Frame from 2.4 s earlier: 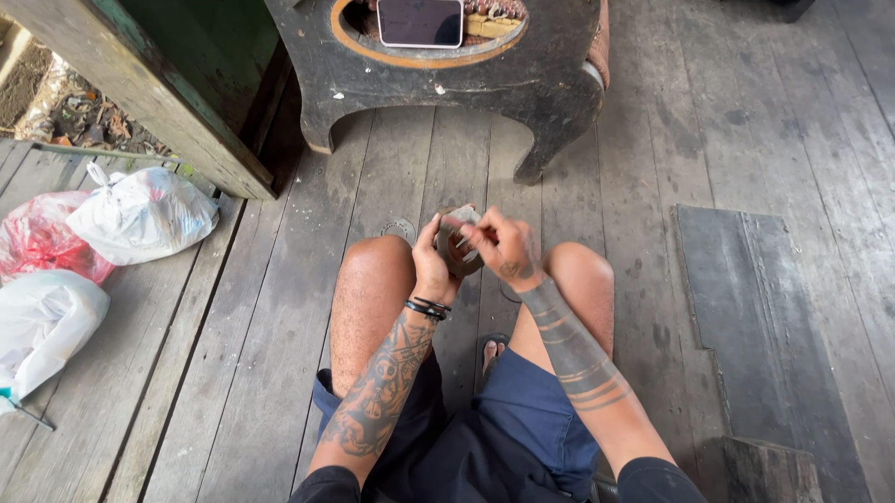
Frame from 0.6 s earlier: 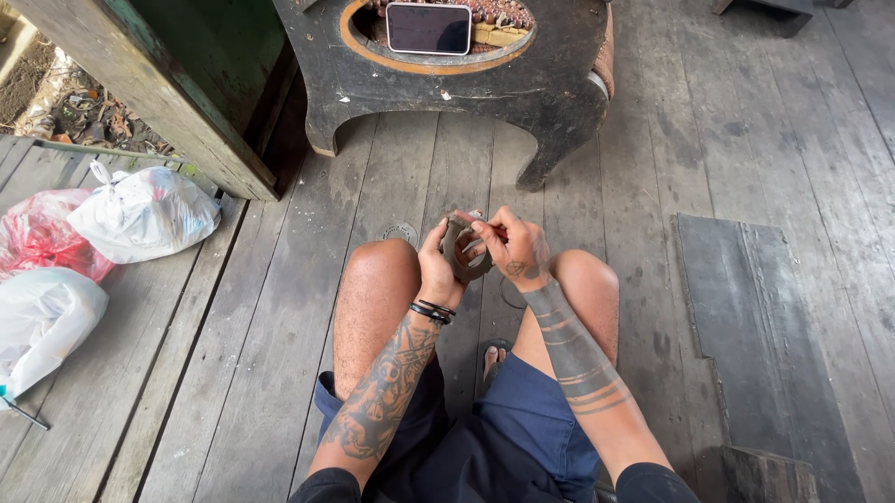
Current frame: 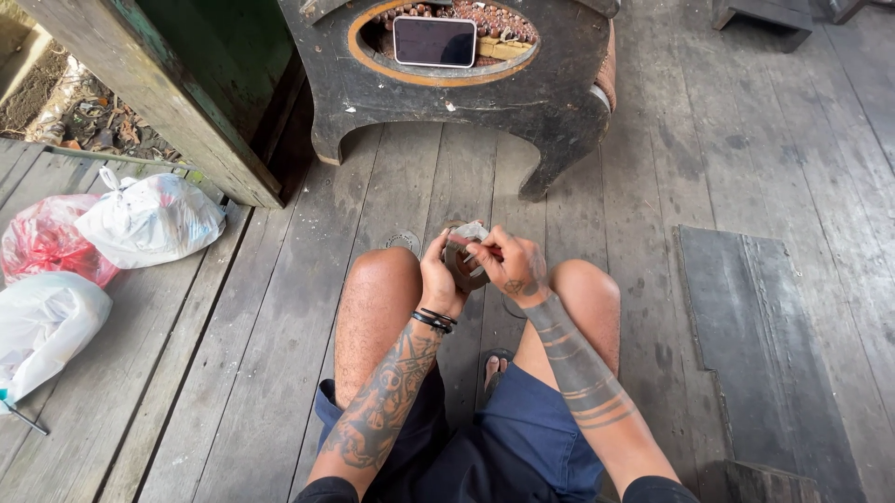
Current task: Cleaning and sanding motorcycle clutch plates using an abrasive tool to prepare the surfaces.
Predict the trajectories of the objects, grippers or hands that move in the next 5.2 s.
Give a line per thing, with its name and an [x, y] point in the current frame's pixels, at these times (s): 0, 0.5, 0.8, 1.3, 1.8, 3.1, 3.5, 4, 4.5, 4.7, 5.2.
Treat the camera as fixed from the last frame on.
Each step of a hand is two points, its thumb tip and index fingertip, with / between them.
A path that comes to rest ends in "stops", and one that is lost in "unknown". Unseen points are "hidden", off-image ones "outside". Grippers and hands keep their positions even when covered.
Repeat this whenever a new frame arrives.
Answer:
right hand: [470, 245]/[486, 251] [471, 246]/[487, 252] [476, 237]/[492, 246] [482, 231]/[498, 244] [483, 230]/[497, 243] [472, 238]/[486, 249] [475, 231]/[490, 242] [475, 233]/[490, 246] [475, 231]/[489, 243] [462, 248]/[478, 251] [465, 244]/[482, 248]

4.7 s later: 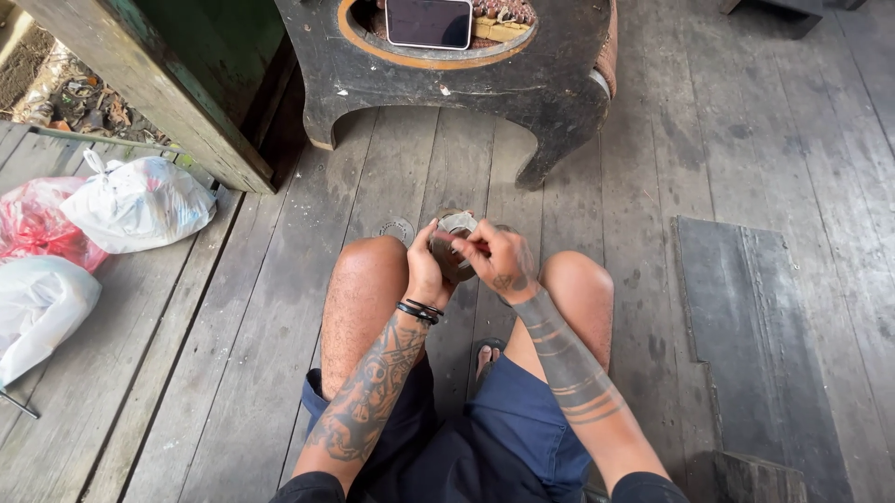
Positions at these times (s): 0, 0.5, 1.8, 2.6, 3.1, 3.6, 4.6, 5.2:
small reddish abrasive piece: [443, 238] [446, 233] [457, 228] [461, 222] [466, 210] [457, 223] [455, 229] [449, 236]
right hand: [454, 241]/[471, 244] [457, 237]/[475, 241] [467, 228]/[482, 237] [471, 225]/[485, 234] [477, 216]/[495, 226] [467, 227]/[479, 240] [465, 230]/[481, 242] [460, 239]/[476, 245]

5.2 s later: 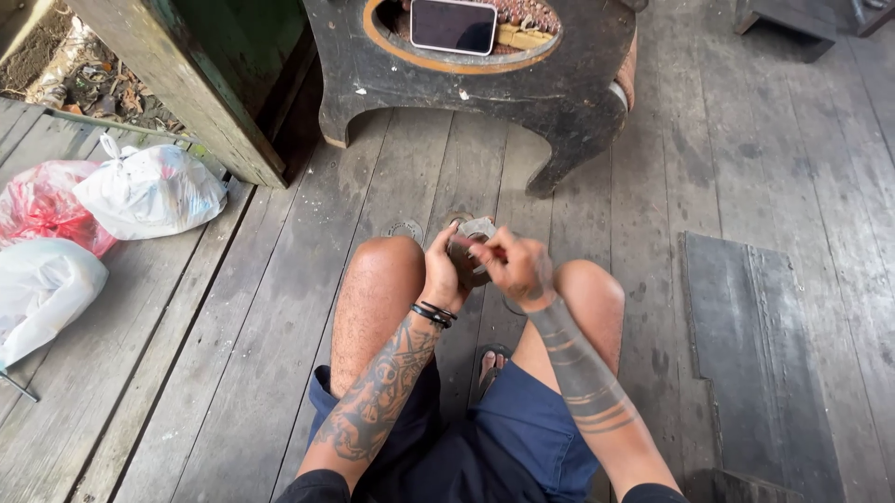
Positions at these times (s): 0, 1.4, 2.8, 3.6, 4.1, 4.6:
small reddish abrasive piece: [464, 242] [463, 242] [478, 224] [479, 218] [467, 240] [465, 244]
right hand: [475, 245]/[490, 252] [472, 244]/[489, 248] [486, 227]/[501, 238] [492, 224]/[503, 238] [476, 243]/[493, 249] [472, 245]/[489, 252]

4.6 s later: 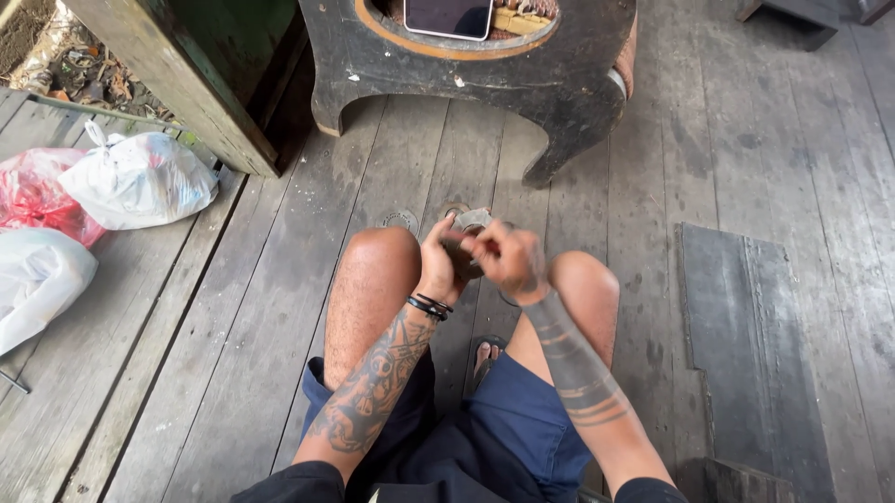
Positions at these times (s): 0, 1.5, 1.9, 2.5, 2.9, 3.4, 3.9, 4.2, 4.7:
small reddish abrasive piece: [457, 236] [462, 226] [469, 219] [465, 221] [470, 210] [466, 210] [452, 231] [451, 233] [468, 207]
left hand: [447, 218]/[466, 235] [446, 214]/[461, 229] [445, 212]/[467, 222] [441, 216]/[469, 216] [443, 212]/[467, 214] [441, 212]/[465, 215] [441, 215]/[462, 223] [441, 204]/[457, 223] [444, 216]/[465, 225]
right hand: [465, 237]/[482, 244] [471, 228]/[488, 237] [483, 223]/[493, 231] [475, 226]/[490, 238] [479, 217]/[493, 230] [474, 217]/[492, 228] [460, 238]/[480, 242] [459, 241]/[480, 245] [478, 217]/[494, 228]

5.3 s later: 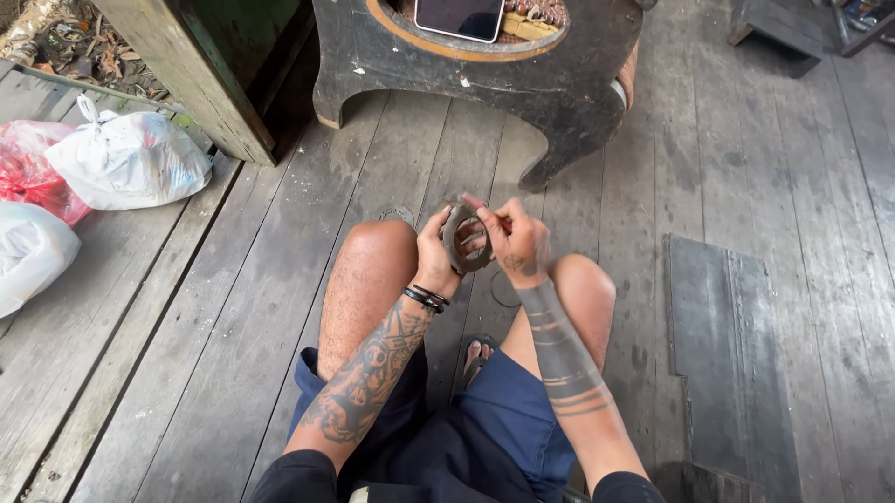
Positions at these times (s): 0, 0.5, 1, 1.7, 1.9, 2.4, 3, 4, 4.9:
small reddish abrasive piece: [471, 201] [452, 227] [476, 198] [465, 215] [470, 206] [455, 231] [458, 228] [449, 237] [459, 224]
right hand: [481, 210]/[497, 224] [460, 231]/[480, 237] [490, 207]/[505, 221] [477, 220]/[490, 229] [479, 214]/[493, 228] [462, 236]/[482, 243] [467, 232]/[484, 240] [457, 239]/[477, 246] [470, 227]/[487, 237]

